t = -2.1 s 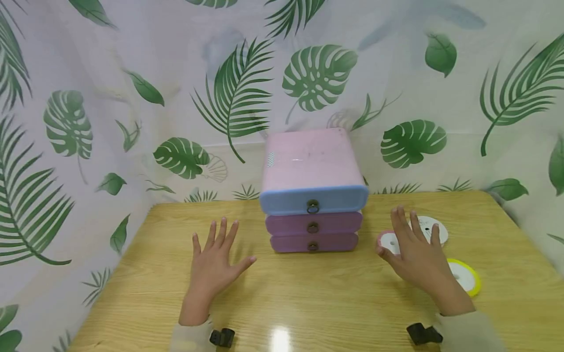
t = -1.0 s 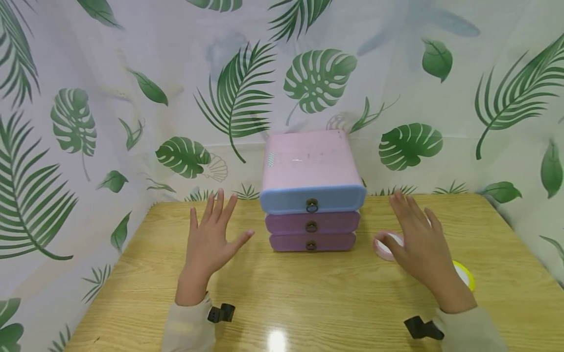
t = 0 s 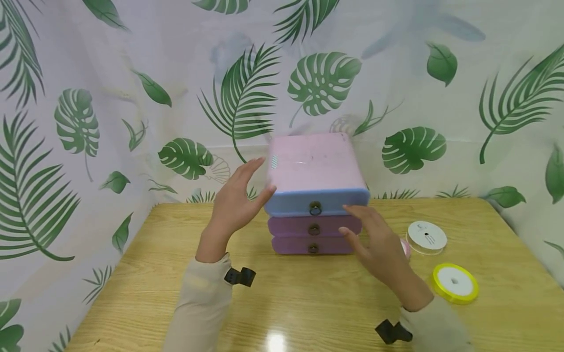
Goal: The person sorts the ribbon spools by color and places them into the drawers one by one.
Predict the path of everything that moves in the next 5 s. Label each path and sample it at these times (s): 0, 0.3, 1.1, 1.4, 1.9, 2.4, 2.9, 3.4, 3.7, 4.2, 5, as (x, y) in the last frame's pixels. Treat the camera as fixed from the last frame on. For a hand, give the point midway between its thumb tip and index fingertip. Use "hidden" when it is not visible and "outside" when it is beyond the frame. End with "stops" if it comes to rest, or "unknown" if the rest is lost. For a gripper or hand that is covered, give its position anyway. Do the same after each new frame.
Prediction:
blue plastic drawer: (316, 203) (316, 203) (316, 203) (316, 203) (316, 203) (316, 204) (317, 208) (319, 217) (319, 223) (321, 228) (321, 231)
right hand: (347, 215) (338, 214) (324, 214) (322, 215) (318, 213) (316, 209) (319, 215) (320, 230) (322, 239) (326, 250) (325, 258)

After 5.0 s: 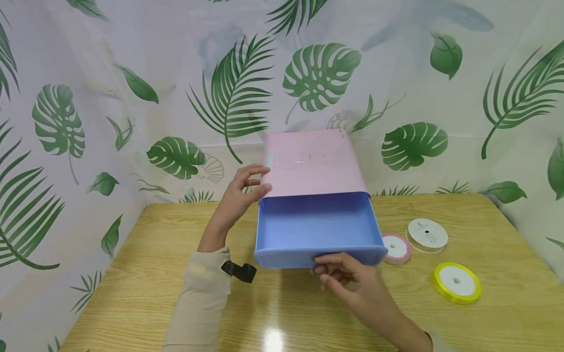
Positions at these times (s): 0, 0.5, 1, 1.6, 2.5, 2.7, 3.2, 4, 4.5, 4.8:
right hand: (324, 263) (325, 265) (333, 269) (371, 272) (432, 245) (436, 244) (445, 254) (444, 267) stops

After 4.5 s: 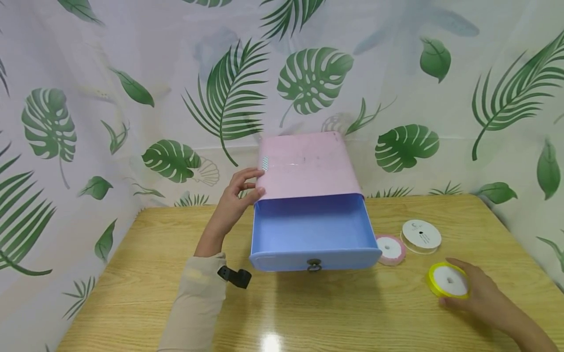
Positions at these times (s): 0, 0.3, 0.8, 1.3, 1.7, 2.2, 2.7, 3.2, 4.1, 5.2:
yellow ribbon spool: (449, 281) (449, 281) (449, 278) (447, 262) (439, 248) (427, 229) (388, 220) (347, 224) (332, 237) (332, 237)
right hand: (438, 271) (438, 271) (438, 268) (433, 255) (425, 242) (414, 229) (382, 222) (346, 226) (340, 228) (350, 249)

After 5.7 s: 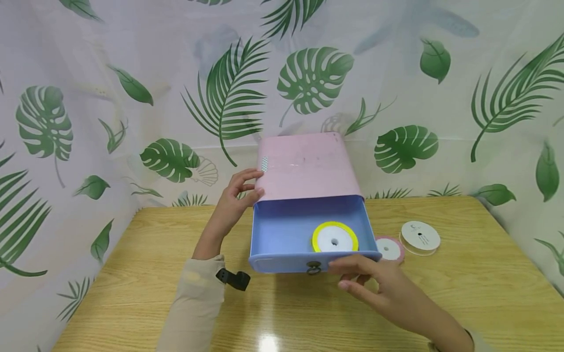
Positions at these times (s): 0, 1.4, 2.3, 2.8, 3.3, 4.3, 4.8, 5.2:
blue plastic drawer: (314, 237) (314, 237) (313, 236) (313, 230) (311, 222) (311, 213) (310, 210) (310, 208)
right hand: (339, 267) (327, 271) (316, 265) (316, 248) (314, 233) (314, 218) (313, 214) (313, 212)

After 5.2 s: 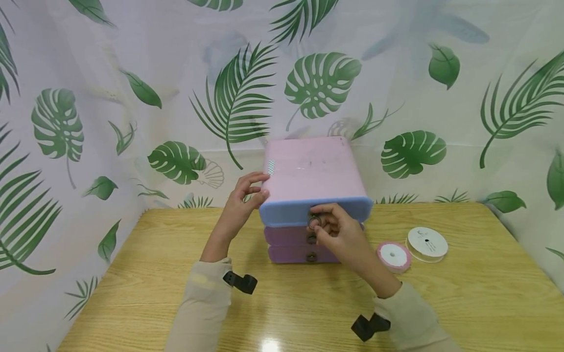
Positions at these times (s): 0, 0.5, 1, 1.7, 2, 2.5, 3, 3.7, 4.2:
right hand: (319, 217) (318, 215) (318, 215) (322, 223) (326, 233) (329, 238) (324, 241) (319, 235) (318, 235)

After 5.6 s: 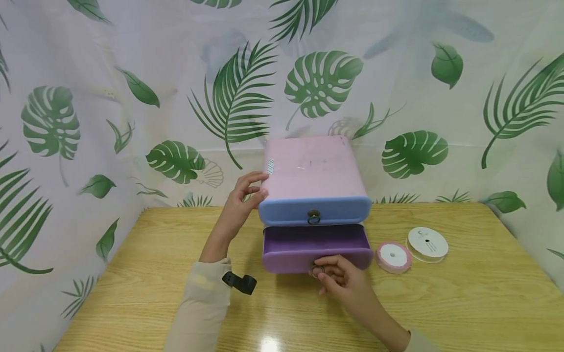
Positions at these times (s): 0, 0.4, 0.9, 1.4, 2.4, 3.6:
right hand: (323, 261) (323, 271) (324, 277) (325, 279) (379, 275) (392, 249)

